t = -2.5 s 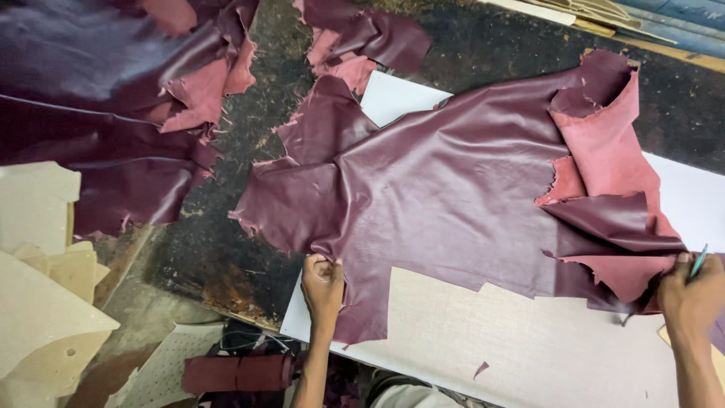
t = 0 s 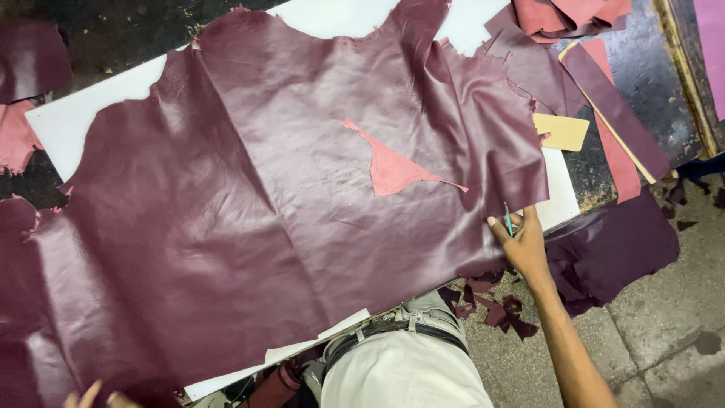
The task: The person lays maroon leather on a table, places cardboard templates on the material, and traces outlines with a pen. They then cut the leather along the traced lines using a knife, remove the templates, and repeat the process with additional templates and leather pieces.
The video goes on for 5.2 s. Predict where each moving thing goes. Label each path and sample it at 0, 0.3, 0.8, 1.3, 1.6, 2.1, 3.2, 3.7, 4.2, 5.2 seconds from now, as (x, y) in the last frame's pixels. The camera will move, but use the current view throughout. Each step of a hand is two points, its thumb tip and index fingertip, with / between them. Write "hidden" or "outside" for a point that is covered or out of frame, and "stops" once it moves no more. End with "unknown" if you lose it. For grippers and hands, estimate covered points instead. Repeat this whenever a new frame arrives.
large maroon leather hide: (278, 204) (291, 203) (307, 188) (245, 204) (223, 219) (180, 255) (350, 183) (373, 165) (353, 187) (374, 194)
small pink leather scrap: (394, 168) (394, 168) (493, 217) hidden hidden hidden hidden hidden hidden hidden
teal cutting knife: (509, 221) (511, 237) (520, 237) (368, 215) (357, 201) (272, 205) (489, 133) (469, 152) (470, 155) (487, 146)
left hand: (129, 351)/(97, 346) (329, 213)/(311, 182) (424, 282)/(429, 269) (249, 336)/(231, 314) (253, 342)/(235, 320) (258, 346)/(230, 324) unknown
right hand: (491, 219)/(507, 203) (492, 227)/(505, 227) (504, 222)/(509, 226) (352, 212)/(366, 219) (330, 202)/(336, 197) (256, 218)/(260, 188) (473, 140)/(485, 123) (454, 155)/(469, 140) (457, 153)/(471, 136) (471, 157)/(482, 141)

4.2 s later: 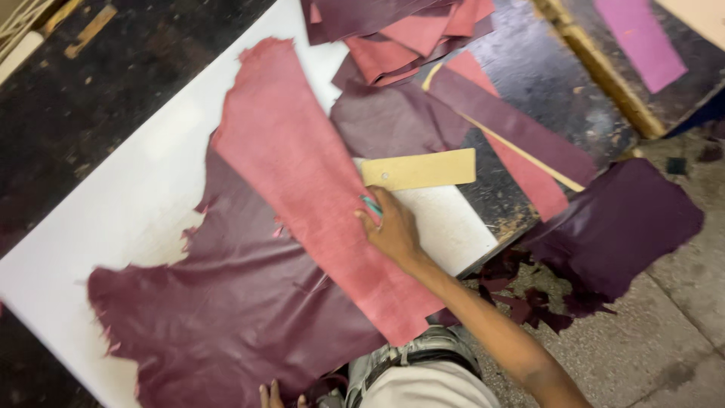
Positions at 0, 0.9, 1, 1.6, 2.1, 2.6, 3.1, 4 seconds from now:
large maroon leather hide: (278, 261) (303, 260) (301, 263) (292, 258) (259, 277) (271, 283) (234, 234) (245, 251)
teal cutting knife: (373, 207) (408, 179) (406, 180) (396, 187) (335, 231) (321, 201) (355, 222) (410, 256)
left hand: (288, 387)/(264, 373) outside/(284, 401) outside/(282, 404) outside (177, 401)/(171, 397) (160, 344)/(158, 338) (133, 333)/(122, 321) (219, 373)/(222, 381)
right hand: (358, 211)/(370, 187) (395, 195)/(402, 174) unknown

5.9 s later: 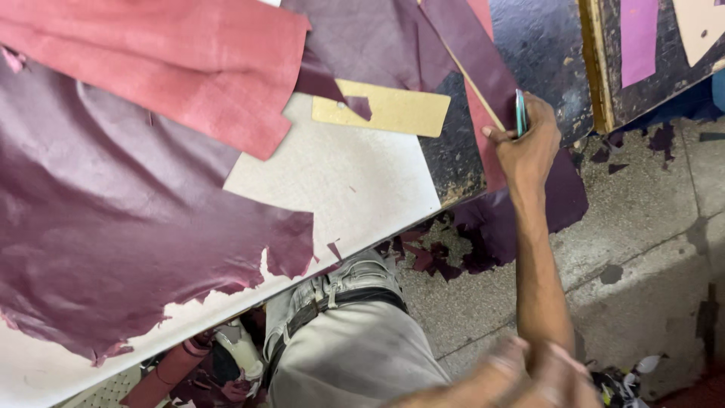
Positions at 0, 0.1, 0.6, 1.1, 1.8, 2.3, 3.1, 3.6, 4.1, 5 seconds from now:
teal cutting knife: (520, 113) (527, 111) (539, 111) (557, 131) hidden hidden (188, 217) (181, 213) (185, 236) (313, 225)
long yellow cardboard template: (467, 70) (471, 64) (507, 52) outside (489, 73) (400, 162) (67, 271) (77, 267) (101, 282) (150, 289)
maroon leather strip with pink underside: (478, 59) (481, 52) (520, 37) outside (411, 132) stops
right hand: (484, 130)/(520, 97) (483, 128)/(522, 97) (498, 122)/(513, 123) (530, 122)/(545, 112) (463, 142)/(488, 130) (419, 162)/(426, 165) (188, 228)/(166, 203) (183, 239)/(150, 205) (192, 261)/(155, 233) (294, 231)/(296, 222)

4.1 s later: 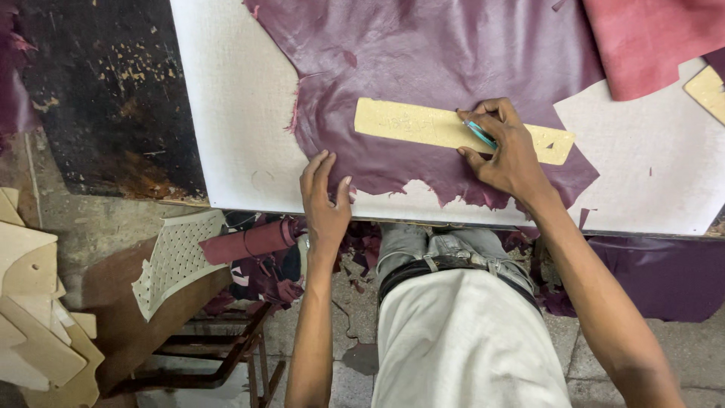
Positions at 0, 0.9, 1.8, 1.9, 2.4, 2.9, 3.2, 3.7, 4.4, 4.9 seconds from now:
teal cutting knife: (479, 134) (566, 189) (560, 184) (562, 184) (571, 184) (559, 166) (386, 153) (472, 154) (596, 157) (552, 165)
long yellow cardboard template: (462, 130) (441, 162) (447, 161) (447, 161) (455, 160) (446, 161) stops
left hand: (349, 182)/(333, 157) (347, 187)/(346, 171) (343, 184)/(341, 177) (343, 184)/(342, 176) (361, 162)/(360, 135) (347, 185)/(351, 159) (414, 215)/(401, 177) (433, 221)/(413, 182) (430, 209)/(426, 174) (508, 208)/(534, 164)
right hand: (459, 159)/(456, 117) (538, 184)/(548, 177) (536, 177)/(543, 170) (536, 177)/(542, 176) (538, 179)/(547, 173) (550, 169)/(547, 159) (412, 172)/(393, 143) (378, 172)/(364, 145) (606, 176)/(598, 158) (552, 172)/(561, 153)

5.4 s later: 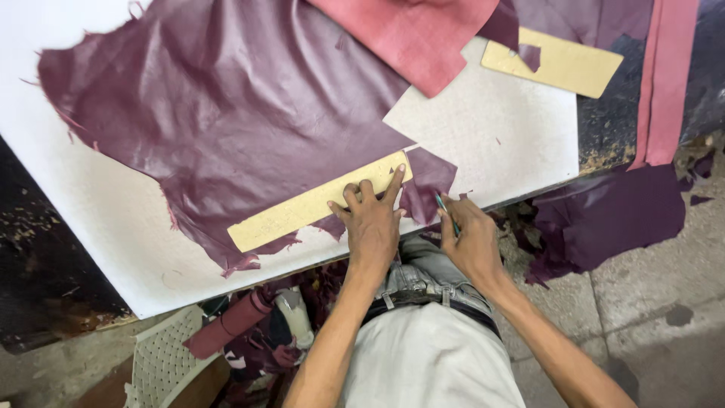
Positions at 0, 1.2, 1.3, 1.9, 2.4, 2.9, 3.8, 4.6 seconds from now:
teal cutting knife: (444, 210) (242, 241) (249, 248) (266, 285) hidden hidden (420, 158) (522, 208)
long yellow cardboard template: (321, 202) (321, 202) (321, 202) (321, 202) (321, 202) (321, 202) (338, 235) (336, 235)
maroon leather strip with pink underside: hidden hidden hidden hidden hidden hidden (354, 196) (404, 194)
left hand: (403, 213)/(402, 168) (282, 201)/(324, 191) (290, 204)/(329, 191) (327, 202)/(344, 189) (345, 190)/(347, 178) (312, 204)/(334, 189) (343, 239)/(340, 213) (332, 195)/(326, 188)
right hand: (445, 212)/(444, 197) (248, 249)/(241, 231) (250, 250)/(243, 231) (272, 293)/(263, 274) (302, 260)/(272, 243) (353, 233)/(330, 217) (403, 173)/(418, 170) (503, 197)/(508, 197)

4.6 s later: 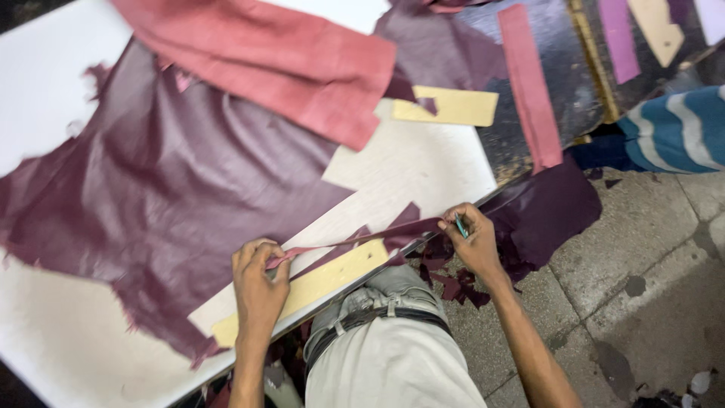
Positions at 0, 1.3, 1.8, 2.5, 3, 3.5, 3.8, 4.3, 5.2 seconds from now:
teal cutting knife: (461, 228) (470, 196) (372, 239) (484, 220) (432, 196) (482, 184) (482, 190) (424, 184) (370, 180)
long yellow cardboard template: (301, 292) (294, 295) (308, 292) (389, 123) (325, 171) (371, 105) (379, 114) (328, 171) (271, 236)
maroon leather strip with pink underside: (357, 239) (523, 95) stops
left hand: (290, 255)/(283, 250) (291, 305)/(272, 280) (299, 300)/(288, 287) (316, 242)/(273, 215) (233, 260)/(190, 252) (307, 218)/(268, 197) (382, 212)/(356, 176) (200, 281)/(164, 266) (211, 308)/(191, 299)
right hand: (443, 222)/(447, 221) (459, 188)/(448, 190) (366, 252)/(362, 234) (464, 202)/(470, 196) (421, 169)/(425, 178) (476, 150)/(475, 168) (481, 155)/(481, 172) (405, 167)/(408, 179) (352, 192)/(356, 184)

